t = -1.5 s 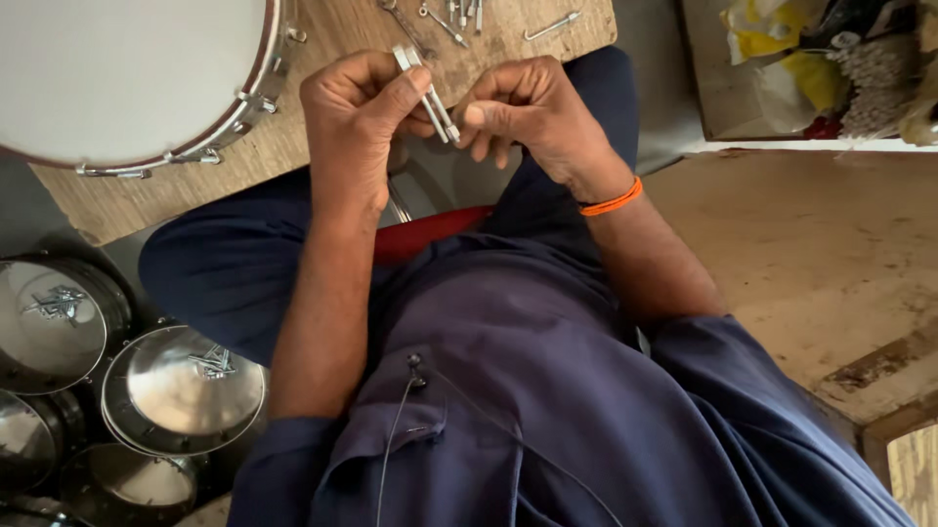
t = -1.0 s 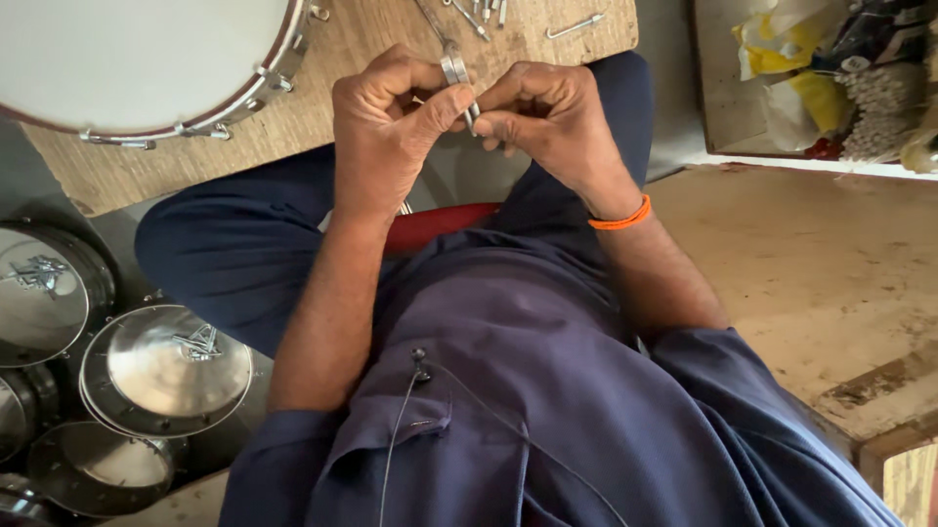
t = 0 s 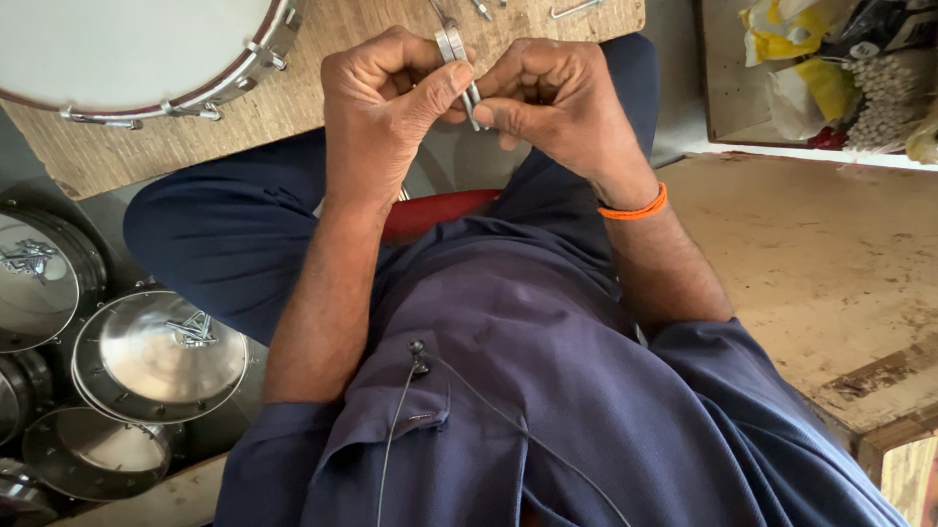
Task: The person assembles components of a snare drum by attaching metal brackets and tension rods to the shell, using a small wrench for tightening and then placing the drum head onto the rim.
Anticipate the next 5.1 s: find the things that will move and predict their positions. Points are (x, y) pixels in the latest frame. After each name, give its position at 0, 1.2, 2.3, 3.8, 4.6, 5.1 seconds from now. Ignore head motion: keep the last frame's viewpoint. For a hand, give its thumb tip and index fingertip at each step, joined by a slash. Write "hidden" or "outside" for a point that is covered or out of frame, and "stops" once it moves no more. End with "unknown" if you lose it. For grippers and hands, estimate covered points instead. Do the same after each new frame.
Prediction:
silver hooked tension rod without nut: (457, 81) (436, 69) (466, 84) (429, 81) (429, 90) (430, 104)
silver hooked tension rod with nut: (466, 73) (446, 66) (478, 80) (443, 79) (441, 89) (439, 97)
left hand: (466, 68)/(460, 74) (432, 43)/(427, 72) (480, 83)/(464, 84) (419, 55)/(415, 79) (430, 69)/(425, 85) (435, 85)/(434, 90)
right hand: (476, 110)/(481, 99) (497, 90)/(484, 105) (494, 109)/(489, 106) (488, 112)/(473, 116) (463, 129)/(461, 134) (458, 130)/(450, 115)

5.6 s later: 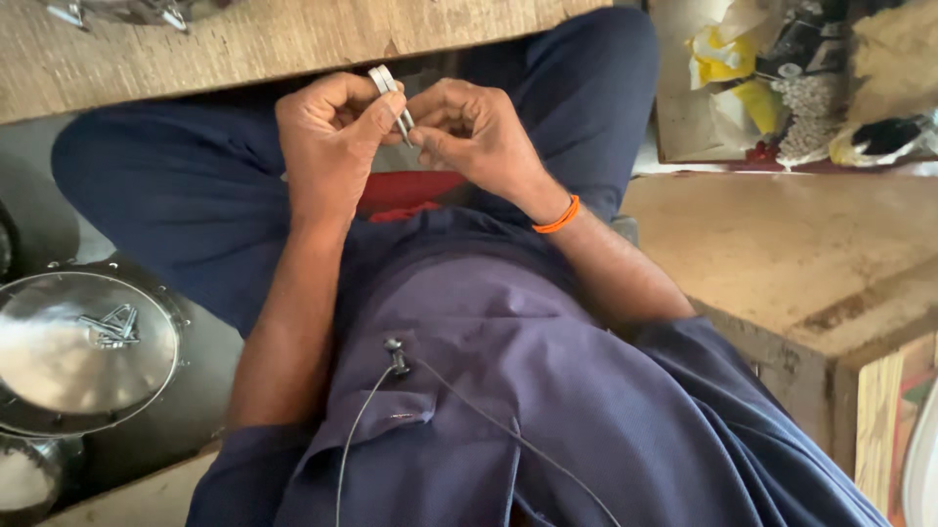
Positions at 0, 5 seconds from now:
left hand: (397, 95)/(396, 100) (369, 92)/(373, 85)

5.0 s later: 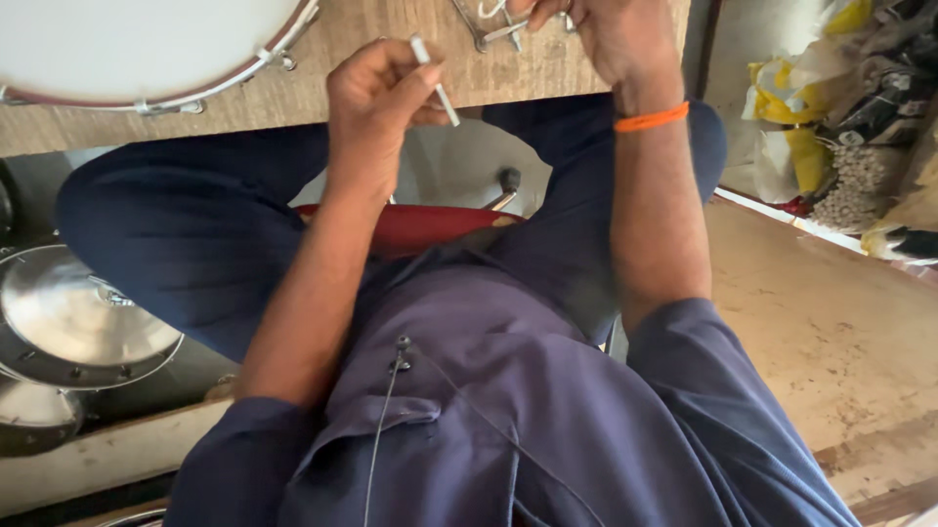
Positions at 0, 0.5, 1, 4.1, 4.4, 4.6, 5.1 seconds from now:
silver hooked tension rod without nut: (435, 82) (427, 77) (426, 89) (384, 86) (395, 78) (406, 71) (410, 84)
silver hooked tension rod with nut: hidden (441, 45) (433, 66) hidden hidden hidden hidden
silver hooked tension rod with nut: hidden hidden hidden hidden hidden (458, 55) (429, 77)
left hand: (431, 69)/(437, 62) (418, 54)/(429, 53) (437, 71)/(442, 77) (372, 69)/(386, 62) (382, 61)/(395, 57) (391, 48)/(394, 58) (398, 52)/(405, 61)

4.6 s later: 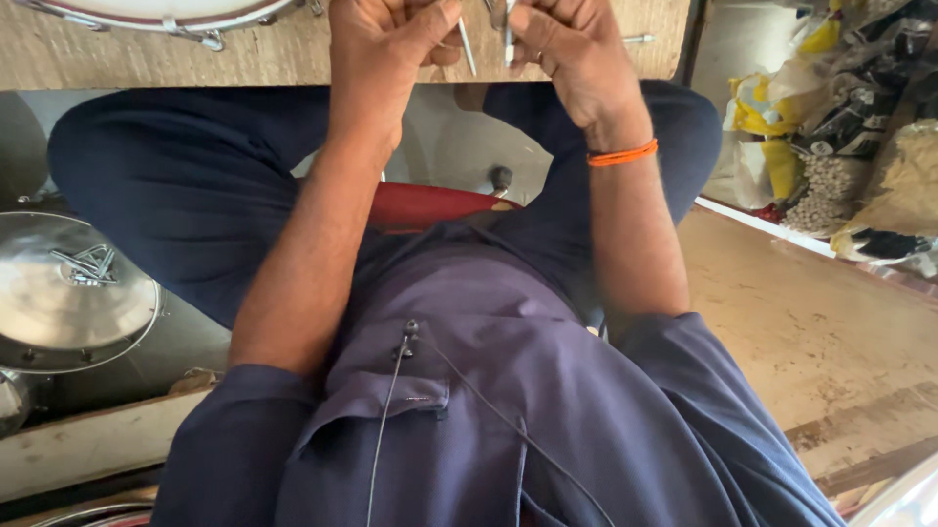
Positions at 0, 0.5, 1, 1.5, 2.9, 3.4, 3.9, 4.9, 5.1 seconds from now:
silver hooked tension rod without nut: (462, 29) (466, 43) (475, 40) (473, 44) (468, 58) (466, 65) (469, 50) (484, 52) (486, 52)
silver hooked tension rod with nut: (510, 23) (482, 41) (484, 37) (482, 42) hidden hidden hidden hidden hidden
left hand: (452, 2)/(451, 14) (461, 6)/(465, 18) (473, 24)/(473, 24) (472, 28)/(469, 25) (468, 34)/(465, 43) (462, 43)/(460, 50) (465, 29)/(460, 42) (486, 19)/(477, 30) (490, 25)/(480, 36)
right hand: (523, 18)/(520, 23) (486, 35)/(494, 37) (485, 44)/(504, 53) (481, 46)/(506, 61) unknown

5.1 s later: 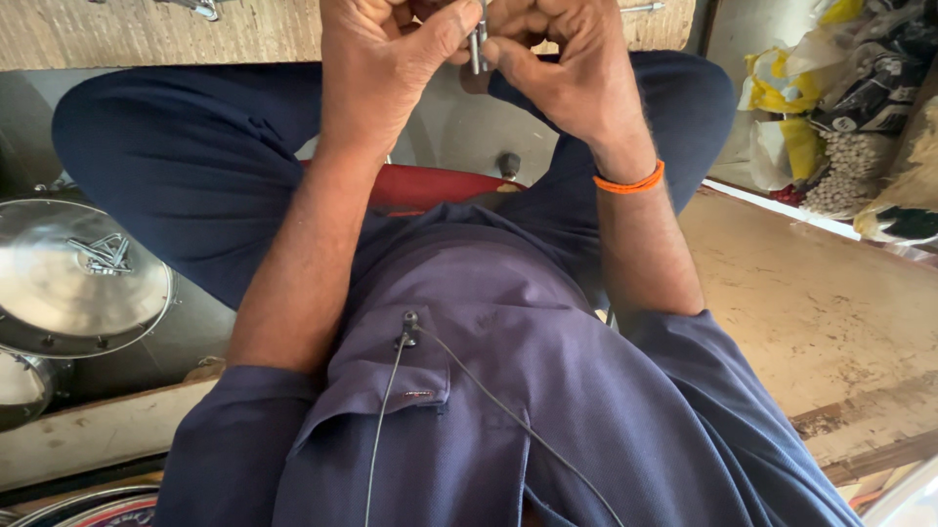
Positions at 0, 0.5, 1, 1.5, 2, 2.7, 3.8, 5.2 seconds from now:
silver hooked tension rod without nut: (473, 32) (475, 47) (464, 38) (468, 37) (472, 43) (479, 58) hidden hidden
silver hooked tension rod with nut: (484, 29) (485, 44) (474, 36) (478, 35) (484, 40) (489, 55) hidden (375, 84)
left hand: (475, 3)/(466, 16) (467, 3)/(462, 16) outside/(450, 2) outside/(452, 4) (470, 5)/(456, 31) (485, 36)/(465, 58) outside/(444, 2) (379, 57)/(355, 96)
right hand: (488, 50)/(496, 44) (495, 50)/(489, 53) (495, 56)/(486, 75) (501, 62)/(485, 69) (483, 81)/(487, 74) (488, 84)/(498, 63) outside/(618, 13) (463, 165)/(431, 127)

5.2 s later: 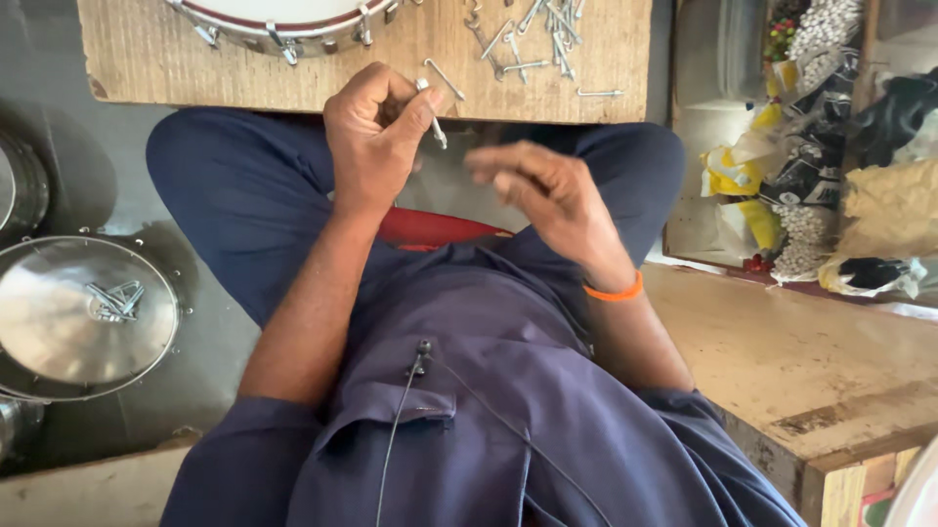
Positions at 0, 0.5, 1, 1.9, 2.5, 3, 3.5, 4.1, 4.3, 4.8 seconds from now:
silver hooked tension rod with nut: (431, 113) (418, 101) (438, 103) (490, 93) (487, 86) (537, 25) (503, 49) (465, 76) (478, 80) (468, 95)
left hand: (437, 92)/(413, 121) (420, 74)/(394, 112) (463, 106)/(453, 110) (482, 98)/(485, 106) (463, 89)/(459, 98) (521, 47)/(512, 58) (520, 73)/(502, 73) (496, 67)/(466, 96) (498, 72)/(485, 86) (494, 75)/(458, 101)
right hand: (496, 180)/(470, 150) (476, 136)/(452, 121) (476, 121)/(455, 149) (590, 128)/(564, 159) (597, 107)/(580, 146) (604, 81)/(570, 115) (543, 108)/(516, 100) (485, 123)/(498, 121) (501, 123)/(501, 142) (484, 139)/(503, 130)

